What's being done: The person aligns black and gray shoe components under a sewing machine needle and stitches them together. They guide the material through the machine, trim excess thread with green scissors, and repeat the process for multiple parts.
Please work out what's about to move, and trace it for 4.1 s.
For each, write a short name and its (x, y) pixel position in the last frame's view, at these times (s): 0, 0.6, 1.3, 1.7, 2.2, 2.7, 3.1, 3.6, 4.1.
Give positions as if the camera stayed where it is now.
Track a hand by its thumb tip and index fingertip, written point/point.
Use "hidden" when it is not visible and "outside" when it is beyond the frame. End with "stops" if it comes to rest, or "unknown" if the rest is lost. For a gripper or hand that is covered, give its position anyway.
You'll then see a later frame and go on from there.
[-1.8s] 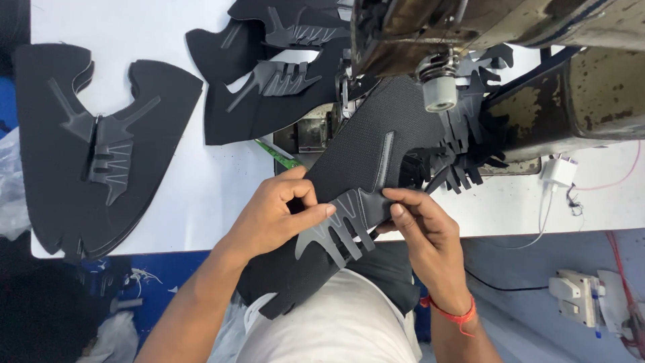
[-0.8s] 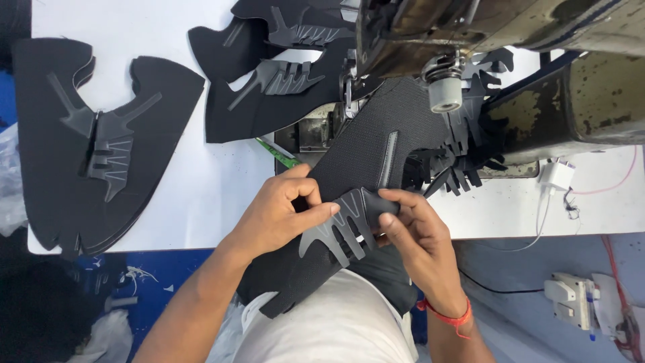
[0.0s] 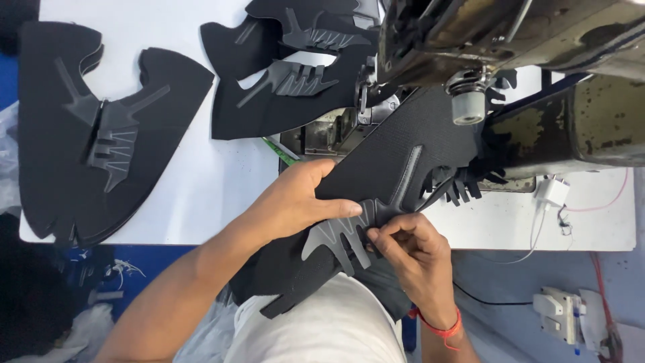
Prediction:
black shoe upper: (361, 197) (362, 197) (361, 197) (351, 189) (327, 176) (322, 164) (332, 158) (333, 163) (324, 147)
gray pronged overlay piece: (338, 234) (339, 237) (339, 237) (329, 218) (310, 195) (320, 162) (333, 143) (337, 136) (332, 136)
left hand: (356, 212)/(356, 186) (354, 213)/(362, 174) (353, 209)/(356, 188) (349, 186)/(334, 183) (333, 165)/(307, 160) (341, 132)/(324, 129) (349, 118)/(353, 115) (347, 147)/(338, 75) (344, 125)/(336, 65)
right hand: (377, 237)/(384, 235) (374, 238)/(371, 220) (376, 236)/(373, 217) (369, 224)/(370, 202) (346, 210)/(350, 188) (356, 172)/(359, 151) (371, 147)/(371, 140) (380, 157)/(374, 136) (372, 133)/(371, 114)

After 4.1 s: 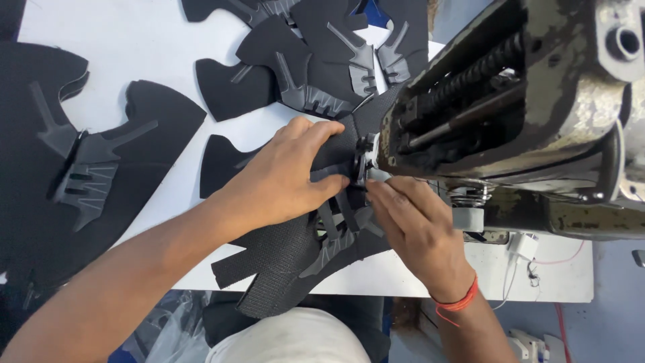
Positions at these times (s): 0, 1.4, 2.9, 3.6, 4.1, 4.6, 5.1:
black shoe upper: (322, 207) (335, 206) (336, 191) (343, 194) (338, 187) (352, 190) (363, 174)
gray pronged overlay piece: (331, 197) (349, 181) (349, 161) (361, 159) (347, 166) (343, 169) (361, 202)
left hand: (343, 186)/(339, 126) (355, 197)/(341, 129) (351, 189)/(345, 111) (353, 183)/(370, 92) (344, 173)/(338, 95) (350, 166)/(348, 121) (347, 193)/(347, 184)
right hand: (371, 197)/(372, 182) (377, 217)/(368, 198) (379, 190)/(385, 173) (380, 186)/(388, 176) (339, 243)/(319, 254) (360, 257)/(354, 269) (457, 231)/(468, 224)

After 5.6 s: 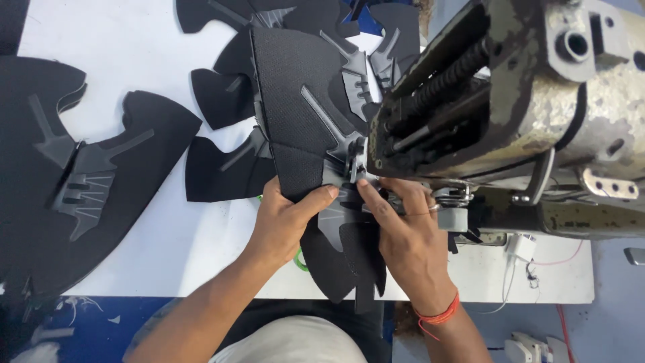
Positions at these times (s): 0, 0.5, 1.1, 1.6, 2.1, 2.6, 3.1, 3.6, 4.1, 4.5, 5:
black shoe upper: (328, 171) (334, 168) (328, 164) (333, 162) (325, 177) (325, 177) (325, 177) (366, 197) (341, 198) (341, 197) (350, 187)
gray pronged overlay piece: (340, 205) (344, 198) (341, 198) (347, 196) (341, 210) (341, 210) (341, 210) (348, 203) (355, 193) (355, 189) (361, 182)
black shoe upper with gray overlays: (237, 121) (237, 121) (237, 121) (237, 121) (226, 127) (241, 155) (206, 60) (261, 47) stops
green scissors: (300, 258) (300, 258) (300, 258) (300, 258) (288, 233) (314, 262) (292, 230) (306, 252) stops
left hand: (332, 191)/(333, 181) (335, 187)/(335, 176) (334, 185)/(335, 174) (335, 183)/(332, 185) (278, 173)/(268, 146) (262, 199)/(248, 213) (191, 96)/(186, 126) (342, 156)/(353, 99) (350, 207)/(322, 159) (337, 192)/(322, 145) (352, 145)/(370, 125)
right hand: (386, 208)/(361, 180) (391, 199)/(364, 173) (385, 193)/(360, 168) (352, 250)/(346, 237) (301, 259)/(311, 233) (301, 293)/(327, 251) (307, 255)/(299, 246) (456, 264)/(447, 236) (402, 202)/(372, 182) (392, 196)/(362, 180) (388, 219)/(368, 184)

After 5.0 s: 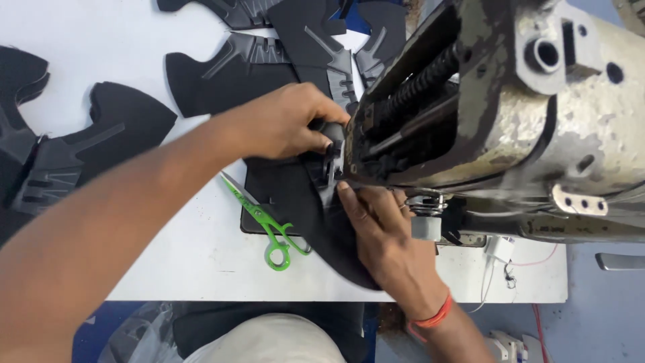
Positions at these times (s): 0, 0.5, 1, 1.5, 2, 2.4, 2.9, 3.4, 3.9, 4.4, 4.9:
black shoe upper: (322, 187) (316, 181) (313, 182) (306, 185) (296, 178) (293, 180) (294, 178) (296, 181) (301, 180) (305, 182) (316, 187)
gray pronged overlay piece: (331, 182) (321, 202) (323, 206) (301, 191) (291, 182) (290, 180) (290, 178) (292, 178) (297, 181) (302, 182) (310, 189)
left hand: (327, 143)/(346, 122) (345, 139)/(353, 127) (302, 181)/(264, 122) (319, 208)/(298, 141) (312, 198)/(310, 140) (311, 191)/(309, 142) (303, 185)/(308, 144) (317, 193)/(311, 146) (322, 194)/(310, 152) (325, 202)/(309, 150) (330, 201)/(308, 144)
right hand: (364, 219)/(342, 184) (355, 219)/(335, 190) (372, 198)/(368, 195) (350, 207)/(345, 189) (338, 192)/(339, 186) (331, 210)/(327, 189) (335, 201)/(332, 192) (332, 204)/(331, 198) (365, 207)/(362, 192) (347, 216)/(336, 202) (374, 200)/(350, 182)

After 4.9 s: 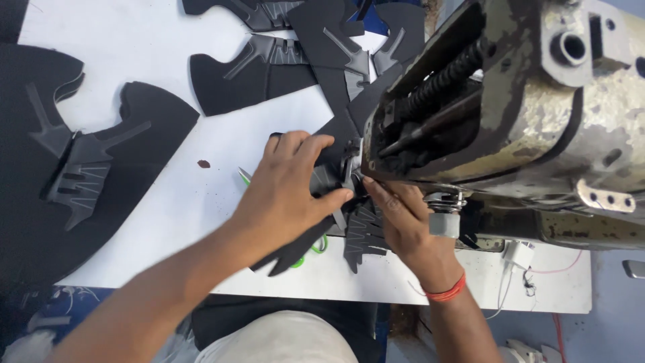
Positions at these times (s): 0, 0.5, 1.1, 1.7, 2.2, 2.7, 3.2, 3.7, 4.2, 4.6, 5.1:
black shoe upper: (333, 182) (323, 185) (323, 175) (325, 179) (317, 178) (318, 167) (324, 165) (311, 183) (309, 197) (317, 166) (331, 168)
gray pronged overlay piece: (328, 182) (327, 162) (324, 154) (335, 185) (328, 184) (328, 174) (337, 177) (347, 190) (345, 192) (345, 178) (341, 184)
left hand: (344, 196)/(325, 139) (336, 192)/(346, 131) (335, 189)/(344, 122) (328, 198)/(322, 190) (323, 193)/(324, 171) (325, 186)/(329, 172) (331, 182)/(323, 164) (334, 202)/(336, 201) (336, 207)/(339, 200) (331, 176)/(333, 166) (336, 162)/(323, 168)
right hand: (388, 197)/(366, 178) (381, 204)/(364, 178) (348, 227)/(352, 218) (411, 206)/(415, 202) (378, 212)/(350, 179) (377, 208)/(350, 175) (382, 233)/(397, 210) (428, 198)/(427, 178) (393, 200)/(359, 183) (386, 219)/(357, 189) (378, 225)/(355, 194)

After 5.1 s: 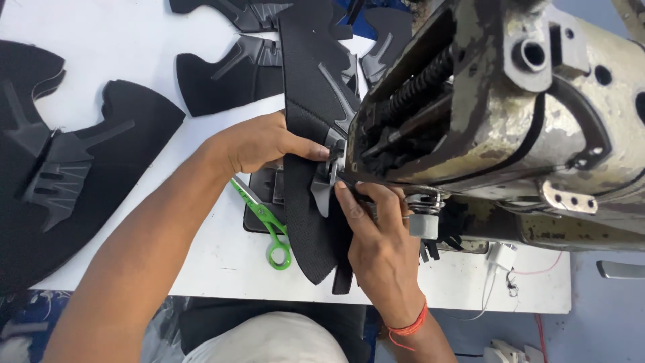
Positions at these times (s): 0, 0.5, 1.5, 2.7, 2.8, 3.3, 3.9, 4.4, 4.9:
black shoe upper: (317, 161) (319, 171) (308, 171) (308, 173) (311, 173) (316, 174) (318, 179) stops
gray pronged overlay piece: (326, 176) (319, 176) (318, 170) (315, 171) (318, 171) (321, 171) (323, 174) (326, 163) (328, 165)
left hand: (322, 155)/(310, 161) (340, 148)/(346, 120) (318, 192)/(320, 143) (325, 188)/(321, 153) (325, 188)/(319, 153) (328, 191)/(320, 153) (327, 196)/(319, 150) (328, 193)/(337, 141) (330, 190)/(343, 139)
right hand: (363, 218)/(340, 185) (359, 208)/(351, 182) (342, 205)/(333, 185) (336, 203)/(335, 191) (337, 206)/(333, 190) (356, 206)/(358, 188) (354, 202)/(355, 181) (355, 194)/(358, 177) (357, 191)/(359, 177)

